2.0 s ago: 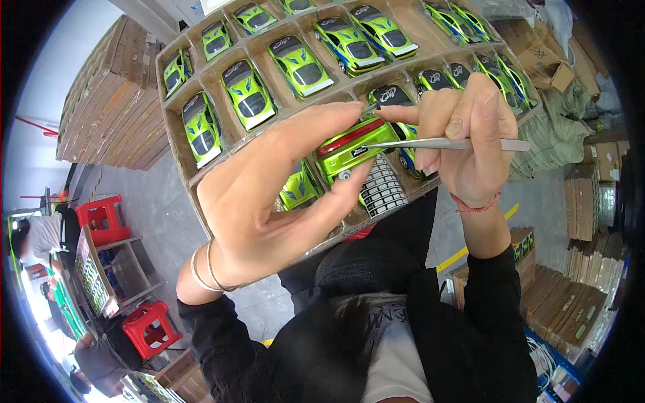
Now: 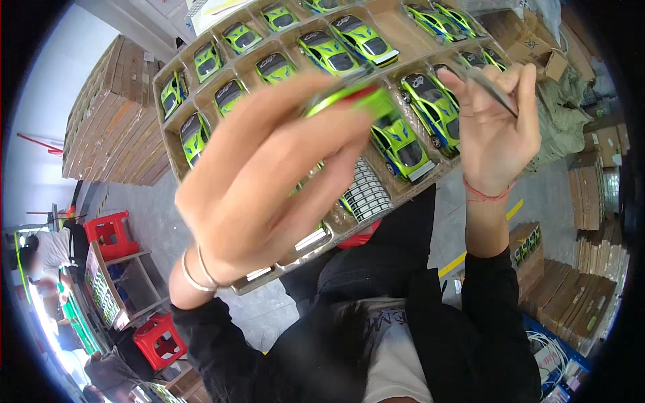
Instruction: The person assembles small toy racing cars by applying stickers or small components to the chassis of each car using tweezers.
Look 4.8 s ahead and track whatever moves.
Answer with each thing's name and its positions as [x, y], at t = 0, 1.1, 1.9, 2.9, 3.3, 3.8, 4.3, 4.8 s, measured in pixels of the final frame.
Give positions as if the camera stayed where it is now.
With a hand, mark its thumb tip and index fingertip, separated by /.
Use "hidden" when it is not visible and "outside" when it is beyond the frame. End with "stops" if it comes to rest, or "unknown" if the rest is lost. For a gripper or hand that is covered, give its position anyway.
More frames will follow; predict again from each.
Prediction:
metal tweezers: [486, 85] [466, 141] [400, 157] [426, 152] stops
green toy racing car: [351, 103] [408, 31] stops
green toy racing car: [364, 39] [376, 16] [307, 131] [332, 161] [337, 164] [336, 166] [337, 168] [337, 162]
left hand: [333, 131]/[343, 110] [390, 20]/outside [300, 160]/[280, 104] [324, 183]/[309, 127] [330, 184]/[324, 132] [330, 186]/[323, 134] [329, 188]/[326, 140] [329, 185]/[314, 154]
right hand: [530, 76]/[504, 91] [490, 105]/[470, 133] [379, 123]/[383, 157] [487, 92]/[450, 133] [477, 101]/[442, 143] [473, 101]/[441, 144] stops

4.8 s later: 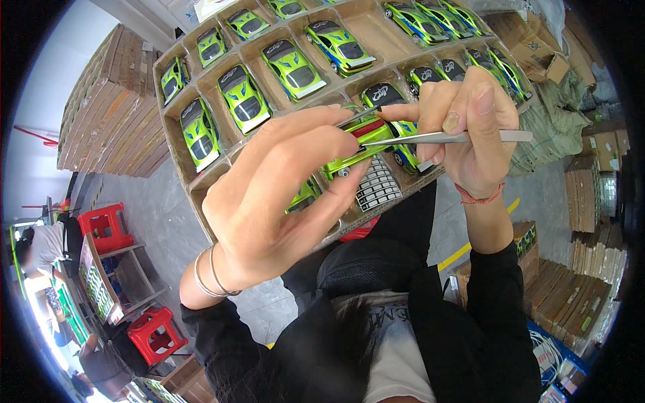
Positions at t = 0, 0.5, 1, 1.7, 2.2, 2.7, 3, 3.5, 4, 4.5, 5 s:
metal tweezers: [447, 137] [483, 113] [512, 124] [442, 137] [425, 148] [412, 151] [408, 152] [464, 151] [464, 154] [464, 158] [464, 163]
green toy racing car: [358, 143] [354, 130] [406, 22] [377, 34] stops
green toy racing car: [339, 47] [339, 47] [339, 47] [355, 35] [312, 115] [332, 127] [330, 126] [361, 154] [368, 162] [368, 164] [367, 168]
left hand: [347, 168]/[339, 132] [345, 166]/[353, 141] [409, 34]/[403, 23] [352, 30]/[365, 16] [317, 132]/[276, 59] [327, 149]/[305, 91] [326, 148]/[304, 91] [347, 180]/[341, 109] [361, 187]/[358, 119] [359, 189]/[356, 124] [361, 189]/[357, 129]
right hand: [495, 86]/[462, 126] [524, 79]/[501, 111] [540, 105]/[518, 120] [451, 97]/[431, 128] [410, 111]/[403, 149] [394, 114]/[393, 150] [387, 116]/[391, 152] [530, 96]/[495, 137] [515, 96]/[481, 144] unknown

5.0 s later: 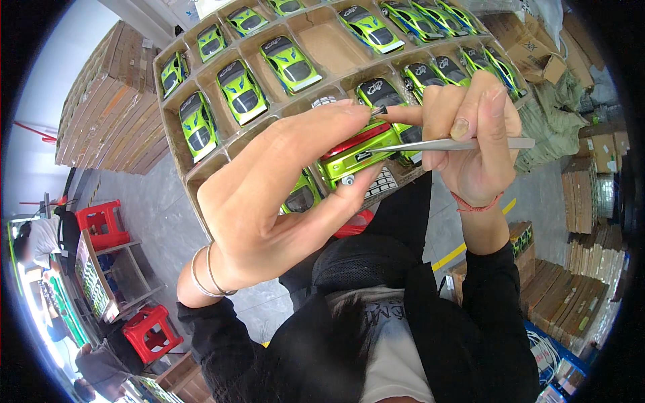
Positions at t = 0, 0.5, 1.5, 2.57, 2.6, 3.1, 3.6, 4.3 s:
metal tweezers: [453, 145] [457, 147] [471, 104] [454, 47] [459, 49] [420, 135] [405, 146] [437, 135]
green toy racing car: [359, 152] [360, 154] [363, 31] [336, 44] stops
green toy racing car: [289, 63] [289, 63] [289, 63] [289, 63] [289, 63] [267, 54] [320, 121] [327, 129]
left hand: [353, 172]/[348, 111] [354, 172]/[354, 112] [378, 35]/[391, 12] [291, 83]/[302, 71] [293, 83]/[305, 72] [254, 60]/[237, 22] [316, 131]/[309, 85] [327, 152]/[312, 92]
right hand: [504, 90]/[469, 131] [507, 95]/[470, 134] [516, 80]/[491, 104] [420, 20]/[405, 24] [429, 19]/[410, 22] [410, 96]/[385, 141] [395, 109]/[384, 148] [488, 82]/[452, 128]

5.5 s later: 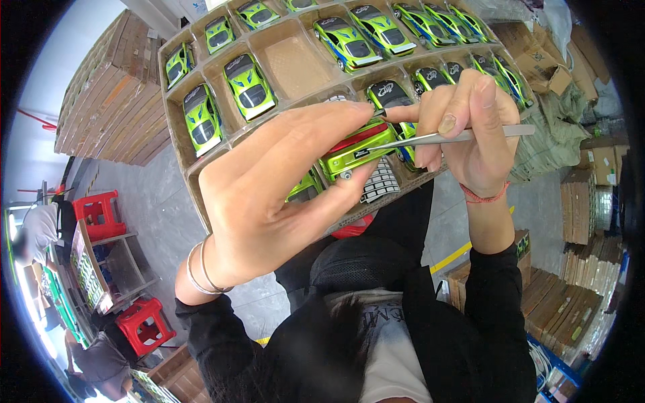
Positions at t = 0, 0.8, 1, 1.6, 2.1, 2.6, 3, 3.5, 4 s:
metal tweezers: [450, 137] [455, 138] [455, 138] [454, 137] [449, 130] [440, 136] [438, 149] [435, 163] [422, 160]
green toy racing car: [357, 149] [361, 150] [362, 150] [360, 143] [313, 56] [297, 63] stops
green toy racing car: [249, 87] [249, 87] [249, 87] [249, 87] [249, 87] [249, 87] [257, 74] [377, 147] [368, 156]
left hand: [349, 164]/[359, 112] [352, 170]/[353, 113] [356, 172]/[347, 132] [353, 176]/[355, 154] [319, 66]/[328, 50] [247, 115]/[256, 104] [258, 92]/[269, 73] [302, 163]/[307, 108] [329, 154]/[330, 104]
right hand: [494, 81]/[456, 130] [499, 87]/[451, 135] [499, 86]/[450, 135] [490, 79]/[455, 132] [477, 83]/[443, 122] [446, 96]/[417, 134] unknown

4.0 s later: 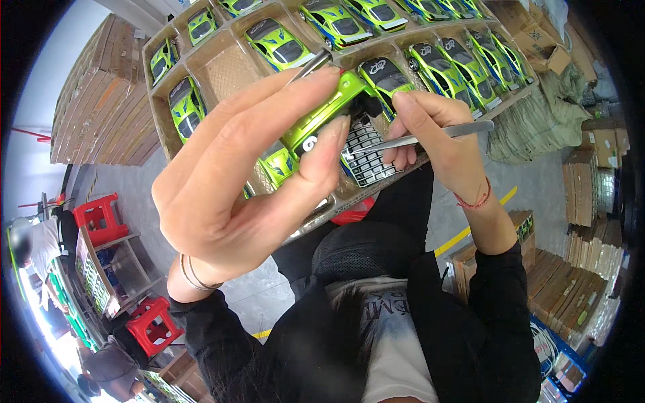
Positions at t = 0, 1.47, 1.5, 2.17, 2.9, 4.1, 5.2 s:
metal tweezers: [419, 137] [476, 133] [476, 133] [478, 134] [479, 128] [438, 121] [428, 138]
green toy racing car: [329, 111] [364, 151] [363, 152] [366, 139] [364, 141] [225, 74] [225, 74]
green toy racing car: [186, 108] [186, 108] [186, 108] [186, 108] [186, 108] [177, 96] [344, 111]
left hand: [312, 133]/[307, 76] [356, 167]/[369, 98] [356, 167]/[369, 98] [359, 180]/[352, 157] [354, 178]/[354, 163] [179, 124]/[190, 110] [335, 128]/[336, 59]
right hand: [398, 101]/[394, 142] [533, 67]/[491, 119] [532, 67]/[490, 119] [530, 64]/[492, 120] [525, 52]/[491, 108] [448, 77]/[425, 114] [400, 103]/[399, 142]

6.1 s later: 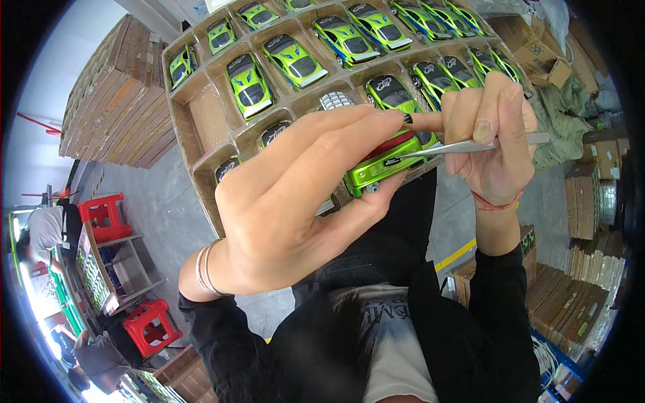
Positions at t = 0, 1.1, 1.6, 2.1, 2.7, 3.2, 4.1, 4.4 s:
metal tweezers: [470, 146] [471, 148] [471, 146] [439, 130] [425, 136] [433, 138] [455, 121] [381, 127]
green toy racing car: [385, 161] [383, 163] [380, 152] [199, 131] stops
green toy racing car: [243, 205] [243, 205] [243, 205] [243, 205] [243, 205] [217, 188] [305, 137] [302, 130]
left hand: [374, 178]/[385, 121] [374, 180]/[387, 122] [374, 188]/[374, 165] [203, 141]/[195, 121] [250, 257]/[254, 247] [219, 214]/[225, 205] [311, 164]/[266, 91] [321, 184]/[247, 128]
right hand: [517, 86]/[491, 135] [515, 89]/[484, 134] [513, 88]/[483, 133] [460, 86]/[436, 122] [435, 92]/[418, 134] [437, 97]/[416, 133] [486, 97]/[440, 127] [342, 187]/[339, 101]

